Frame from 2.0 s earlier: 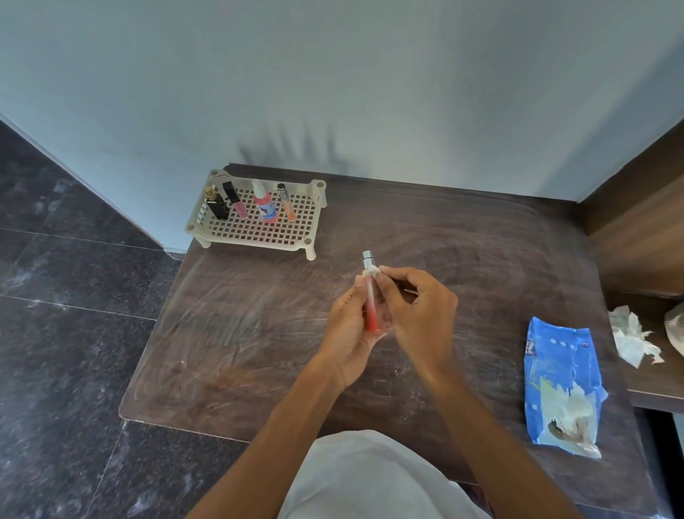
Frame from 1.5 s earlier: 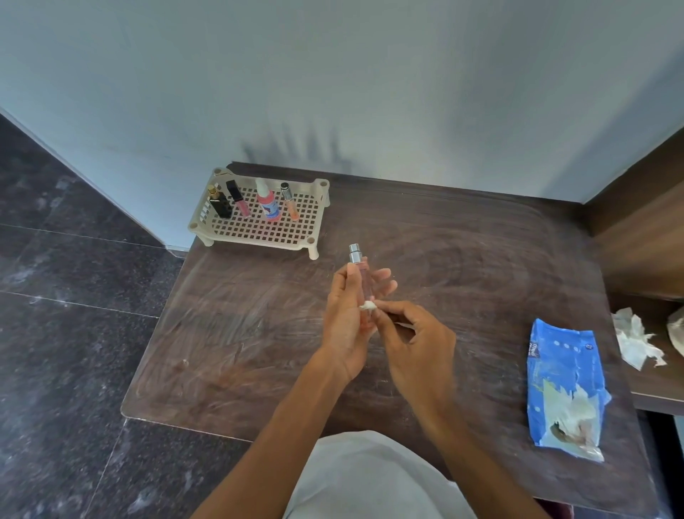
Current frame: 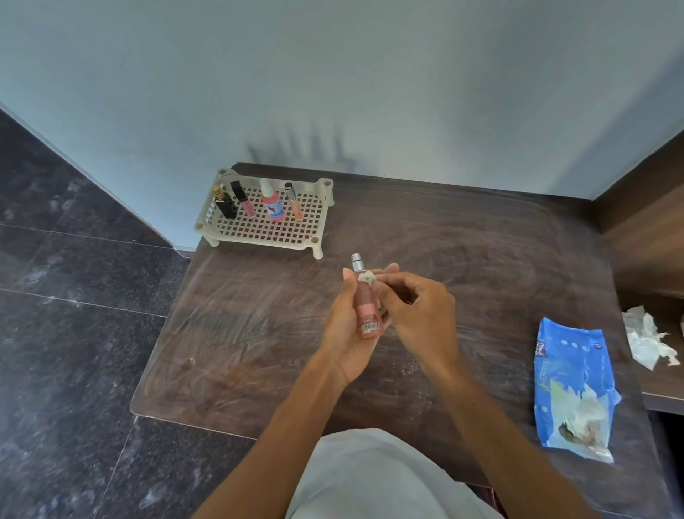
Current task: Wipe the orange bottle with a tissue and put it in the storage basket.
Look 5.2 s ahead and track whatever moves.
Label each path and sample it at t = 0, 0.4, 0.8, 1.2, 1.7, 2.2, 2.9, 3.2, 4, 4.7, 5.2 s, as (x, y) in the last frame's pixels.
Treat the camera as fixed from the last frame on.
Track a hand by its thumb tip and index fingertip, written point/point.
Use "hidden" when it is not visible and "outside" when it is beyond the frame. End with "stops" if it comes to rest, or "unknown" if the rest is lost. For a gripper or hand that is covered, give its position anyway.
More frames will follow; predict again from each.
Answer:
orange spray bottle with silver top: (366, 300) (373, 301) (375, 287) (378, 292) (371, 289) (371, 295) (366, 289) (347, 282) (336, 286) (356, 290) (370, 305)
small white tissue piece: (368, 277) (373, 286) (379, 261) (385, 265) (397, 258) (385, 260) (379, 265) (379, 274) (374, 295) (357, 271) (361, 269)
left hand: (350, 271)/(389, 273) (363, 270)/(395, 281) (380, 276)/(394, 283) (391, 285)/(388, 263) (374, 292)/(367, 259) (380, 299)/(379, 276) (371, 295)/(365, 269) (345, 269)/(339, 260) (327, 279)/(327, 276) (361, 283)/(355, 268) (368, 290)/(367, 270)
right hand: (376, 281)/(373, 276) (380, 288)/(379, 278) (389, 264)/(389, 260) (390, 268)/(398, 266) (403, 256)/(410, 257) (393, 265)/(386, 255) (390, 258)/(382, 254) (386, 271)/(383, 259) (379, 293)/(378, 283) (373, 270)/(367, 259) (377, 272)/(369, 262)

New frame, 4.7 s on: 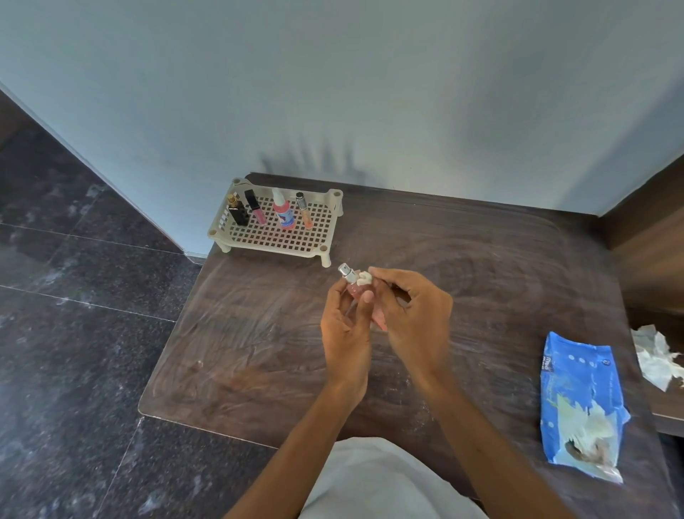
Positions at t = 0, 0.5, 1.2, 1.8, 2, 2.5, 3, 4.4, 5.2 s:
orange spray bottle with silver top: (363, 296) (376, 311) (385, 305) (367, 284) (354, 283) (357, 288) (374, 295) (358, 293) (304, 248)
small white tissue piece: (364, 278) (369, 276) (391, 266) (392, 280) (388, 306) (399, 297) (376, 279) (368, 286) (330, 264)
left hand: (368, 290)/(363, 276) (375, 297)/(374, 278) (387, 290)/(390, 272) (366, 270)/(361, 265) (345, 271)/(339, 266) (355, 277)/(341, 272) (377, 284)/(372, 271) (357, 284)/(354, 263) (310, 247)/(300, 228)
right hand: (380, 277)/(375, 266) (383, 280)/(376, 270) (396, 272)/(389, 263) (395, 280)/(392, 276) (390, 302)/(390, 295) (397, 296)/(399, 291) (388, 280)/(382, 268) (370, 292)/(358, 298) (330, 255)/(323, 249)

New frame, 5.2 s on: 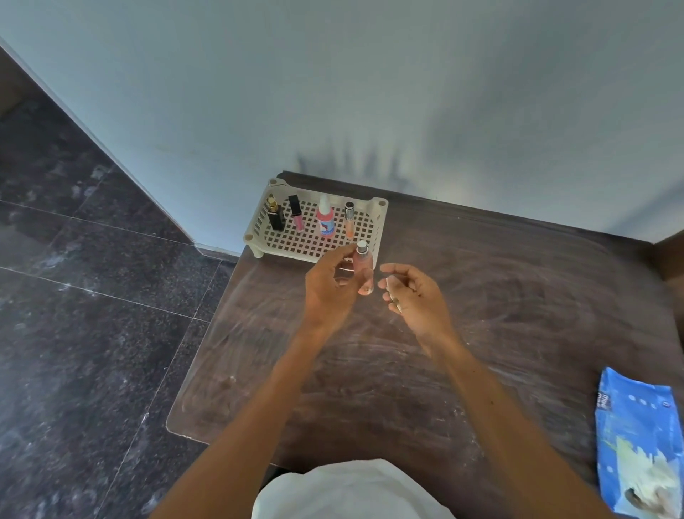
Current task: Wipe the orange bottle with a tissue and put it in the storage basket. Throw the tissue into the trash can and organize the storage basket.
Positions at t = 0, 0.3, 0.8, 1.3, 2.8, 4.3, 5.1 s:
orange spray bottle with silver top: (363, 269) (360, 239) (368, 221) (365, 224) hidden hidden (367, 228)
small white tissue piece: (390, 288) (386, 266) (397, 248) (392, 251) (556, 493) outside outside
left hand: (371, 268)/(358, 245) (364, 241)/(357, 220) (347, 245)/(353, 227) (349, 256)/(357, 230) outside outside (573, 472)/(582, 437)
right hand: (391, 278)/(382, 271) (353, 256)/(364, 237) (360, 227)/(370, 219) (355, 225)/(369, 220) outside outside (600, 495)/(626, 482)

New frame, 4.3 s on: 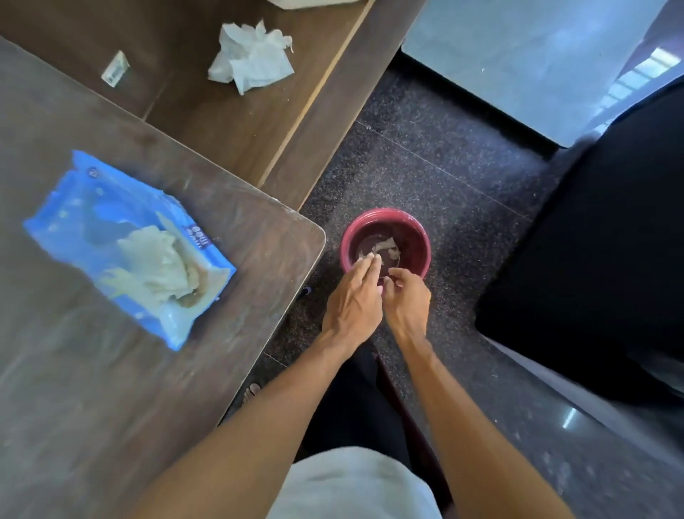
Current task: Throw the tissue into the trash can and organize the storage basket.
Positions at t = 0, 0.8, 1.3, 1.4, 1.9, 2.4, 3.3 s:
left hand: (377, 285)/(375, 254) outside outside outside outside outside outside
right hand: (390, 279)/(389, 272) (59, 431)/(44, 386) outside outside outside outside outside

